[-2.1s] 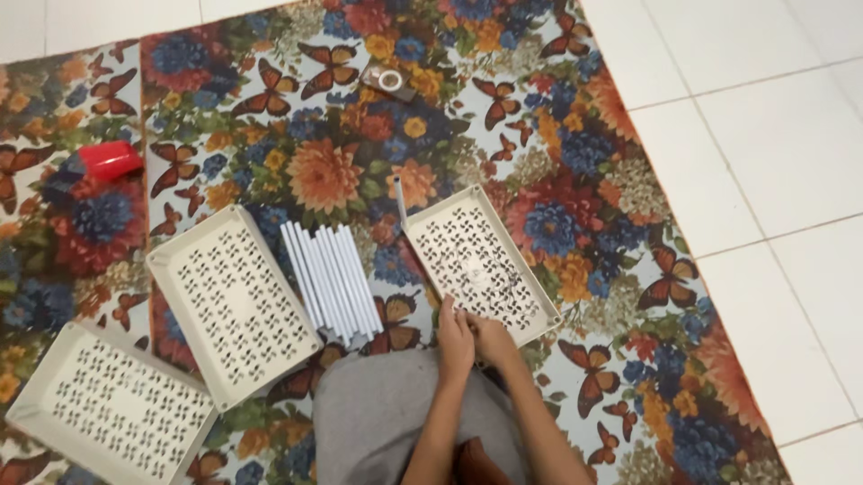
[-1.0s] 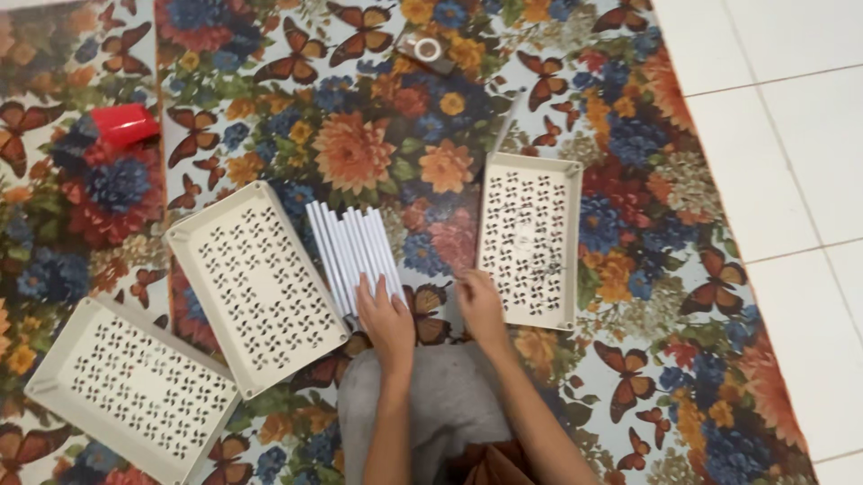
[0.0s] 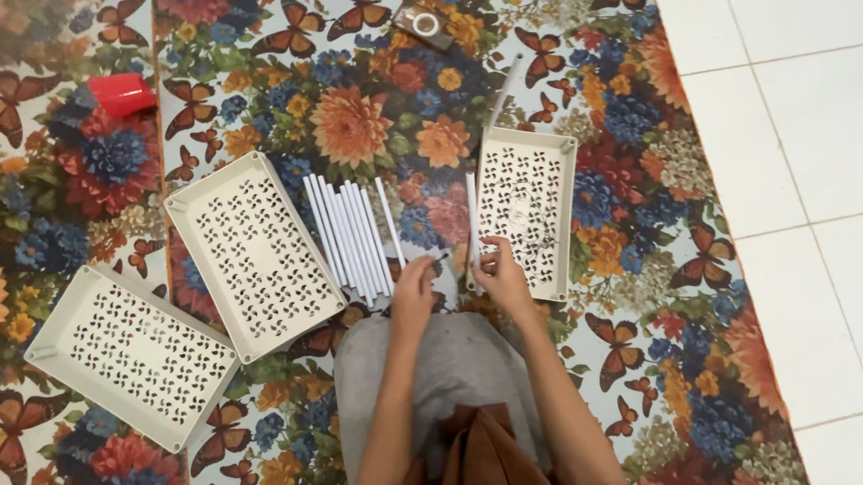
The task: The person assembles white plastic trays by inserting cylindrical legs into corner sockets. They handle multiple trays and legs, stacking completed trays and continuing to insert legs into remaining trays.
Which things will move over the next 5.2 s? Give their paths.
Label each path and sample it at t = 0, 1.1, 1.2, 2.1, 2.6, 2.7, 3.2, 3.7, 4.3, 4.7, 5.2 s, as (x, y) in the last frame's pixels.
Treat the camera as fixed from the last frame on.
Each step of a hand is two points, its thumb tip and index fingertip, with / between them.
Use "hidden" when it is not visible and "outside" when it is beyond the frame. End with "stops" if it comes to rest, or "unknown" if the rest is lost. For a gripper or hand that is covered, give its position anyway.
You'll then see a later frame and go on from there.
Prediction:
white cylindrical leg: (473, 229) (481, 281) (480, 280) (490, 280) stops
white cylindrical leg: (390, 222) (390, 222) (390, 222) (397, 226) (389, 209) (386, 188) (601, 222) (605, 280) (615, 288) (609, 289) (596, 283)
left hand: (427, 273)/(428, 261) (464, 279)/(466, 269) (466, 279)/(466, 270) (404, 281)/(401, 268) (401, 276)/(401, 259) (402, 284)/(401, 259) (546, 298)/(543, 275) (566, 300)/(567, 286) (568, 297)/(562, 287) (559, 301)/(556, 292) (556, 299)/(555, 291)
right hand: (473, 270)/(485, 247) (479, 274)/(464, 273) (479, 273)/(464, 272) (411, 267)/(415, 260) (407, 268)/(409, 249) (406, 266)/(406, 245) (559, 280)/(568, 257) (581, 286)/(581, 278) (580, 297)/(575, 289) (573, 297)/(568, 290) (561, 291)/(562, 282)

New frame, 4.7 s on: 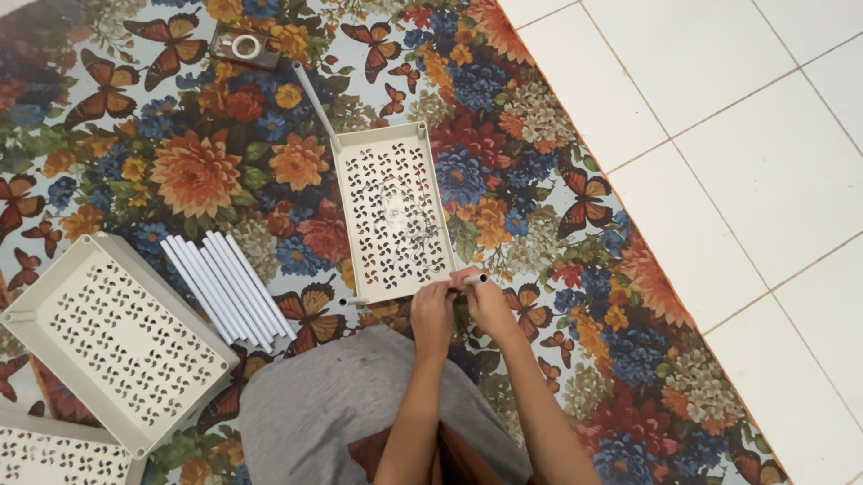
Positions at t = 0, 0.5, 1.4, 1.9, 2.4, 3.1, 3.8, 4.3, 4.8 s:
white perforated plastic tray with dark scribbles: (394, 212) (394, 214) (378, 202) (414, 212) (423, 255) (433, 270) (433, 270) (433, 270) (431, 255)
white cylindrical leg: (472, 280) (461, 276) (373, 290) (329, 288) stops
white cylindrical leg: hidden hidden hidden hidden hidden (259, 290) (271, 322) (424, 297) (564, 300)
left hand: (456, 294)/(451, 286) (452, 294)/(451, 286) (387, 289)/(378, 287) (405, 286)/(361, 276) (428, 304)/(425, 283) (277, 331)/(245, 325) (271, 347)/(251, 330) (439, 340)/(433, 315) (504, 323)/(504, 301)
right hand: (466, 287)/(458, 283) (455, 284)/(455, 275) (407, 275)/(400, 259) (454, 271)/(446, 235) (450, 317)/(442, 301) (295, 324)/(289, 306) (296, 337)/(303, 320) (456, 329)/(453, 309) (528, 309)/(528, 301)

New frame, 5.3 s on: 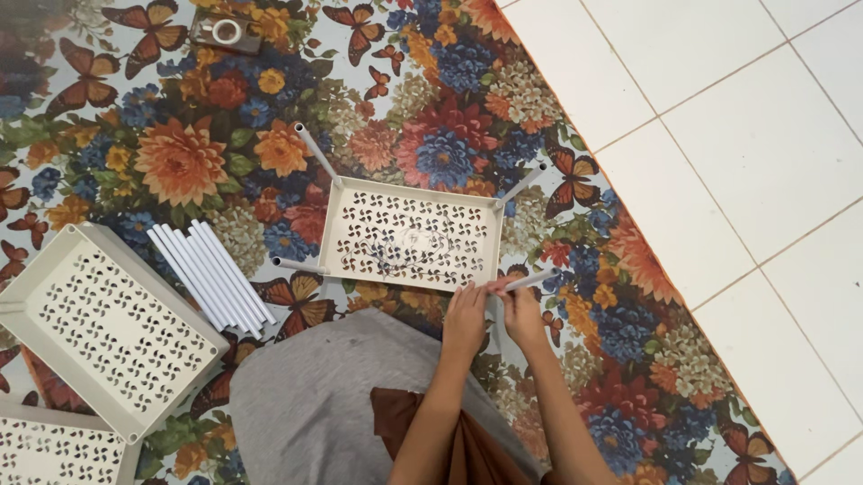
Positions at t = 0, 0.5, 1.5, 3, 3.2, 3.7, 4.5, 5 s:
white perforated plastic tray with dark scribbles: (411, 237) (413, 239) (414, 235) (364, 274) stops
white perforated plastic tray: (61, 450) (61, 450) (61, 450) (22, 468) outside (72, 441) (398, 252) (405, 208)
white cylindrical leg: (523, 282) (535, 271) (515, 289) (493, 292) stops
left hand: (478, 307)/(483, 286) (480, 309)/(486, 288) (449, 298)/(444, 273) outside/(127, 481) outside outside (256, 312)/(217, 287) (241, 269)/(228, 240)
right hand: (503, 289)/(498, 285) (510, 289)/(508, 283) (502, 294)/(518, 283) (181, 457)/(178, 446) (146, 482)/(151, 446) (255, 400)/(255, 348) (519, 348)/(560, 256) (555, 266)/(569, 210)

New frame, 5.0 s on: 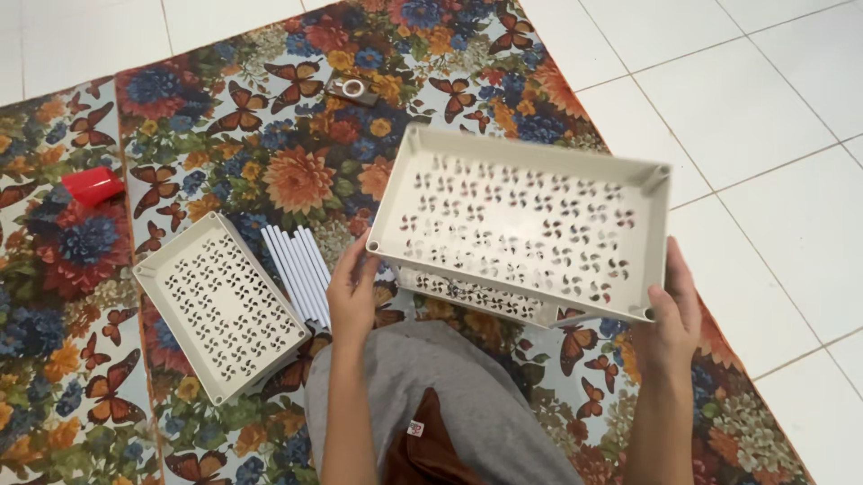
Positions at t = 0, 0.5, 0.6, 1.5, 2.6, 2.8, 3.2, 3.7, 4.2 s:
white perforated plastic tray: (519, 222) (515, 210) (516, 210) (508, 214) (508, 227) (483, 216) (471, 222) (468, 220) (470, 192)
left hand: (375, 255)/(369, 231) (387, 251)/(381, 230) (386, 253)/(381, 232) (371, 248)/(382, 226) (383, 251)/(375, 247) (488, 281)/(443, 273) (533, 319)/(534, 304) (527, 318)/(521, 294) (433, 269)/(441, 265)
right hand: (651, 286)/(664, 241) (638, 265)/(650, 229) (637, 267)/(648, 230) (624, 282)/(624, 259) (623, 307)/(594, 295) (584, 311)/(563, 289) (560, 320)/(534, 297) (558, 314)/(549, 285) (576, 273)/(554, 258)

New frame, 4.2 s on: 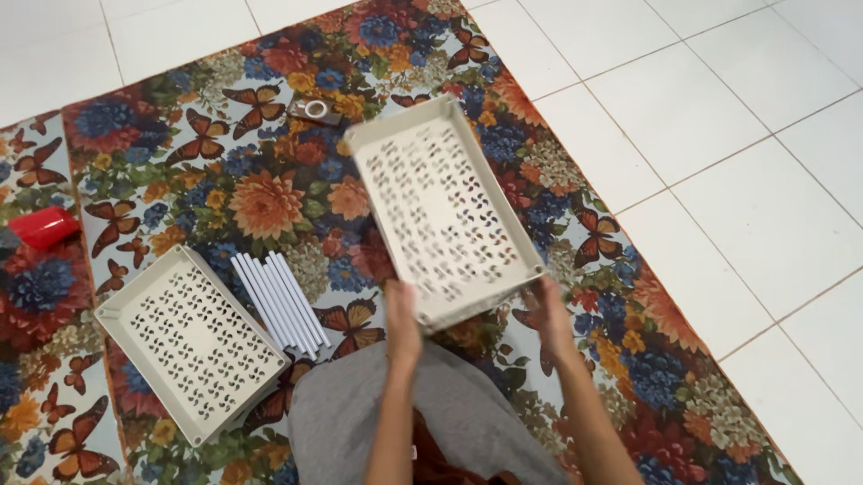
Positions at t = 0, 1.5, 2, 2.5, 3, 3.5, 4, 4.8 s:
white perforated plastic tray: (442, 213) (433, 209) (443, 226) (440, 224) (446, 235) (444, 241) (412, 239) (418, 245)
left hand: (412, 291)/(420, 286) (461, 324)/(457, 304) (479, 346)/(469, 320) (469, 344)/(452, 316) (369, 306)/(344, 296) (412, 316)/(433, 292) (490, 310)/(452, 296) (518, 303)/(520, 292)
right hand: (553, 284)/(530, 270) (485, 310)/(454, 310) (493, 337)/(469, 319) (511, 287)/(493, 268) (467, 309)/(470, 289) (483, 311)/(479, 289) (546, 279)/(530, 274) (543, 302)/(513, 293)

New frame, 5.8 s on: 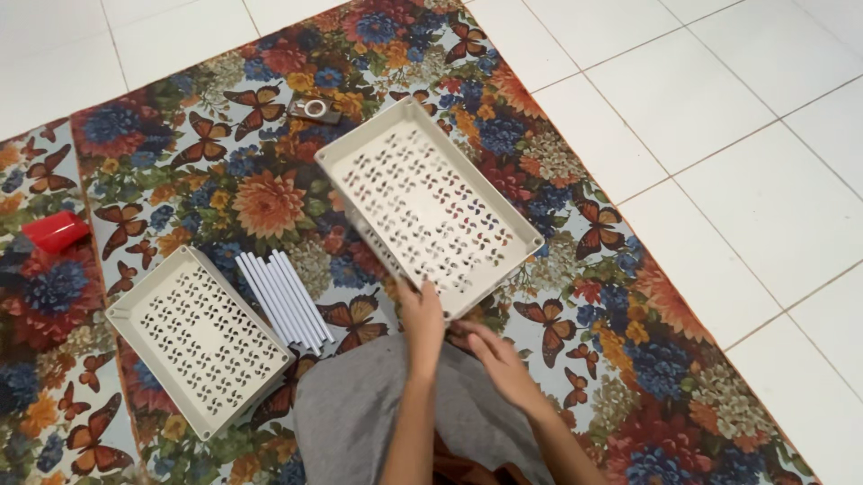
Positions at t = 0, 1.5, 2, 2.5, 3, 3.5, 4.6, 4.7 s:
white perforated plastic tray: (427, 209) (428, 210) (446, 234) (450, 239) (446, 244) (459, 254) (477, 279) (476, 283)
left hand: (427, 284)/(414, 276) (408, 280)/(367, 267) (452, 306)/(435, 302) (402, 274)/(366, 269) (392, 284)/(390, 284) (340, 232)/(328, 233) (372, 226)/(371, 257) (372, 223)/(368, 255)
right hand: (472, 339)/(459, 327) (441, 272)/(450, 244) (448, 242)/(445, 210) (417, 260)/(415, 221) (412, 311)/(407, 287) (451, 296)/(459, 258) (574, 249)/(572, 251) (569, 248)/(570, 250)

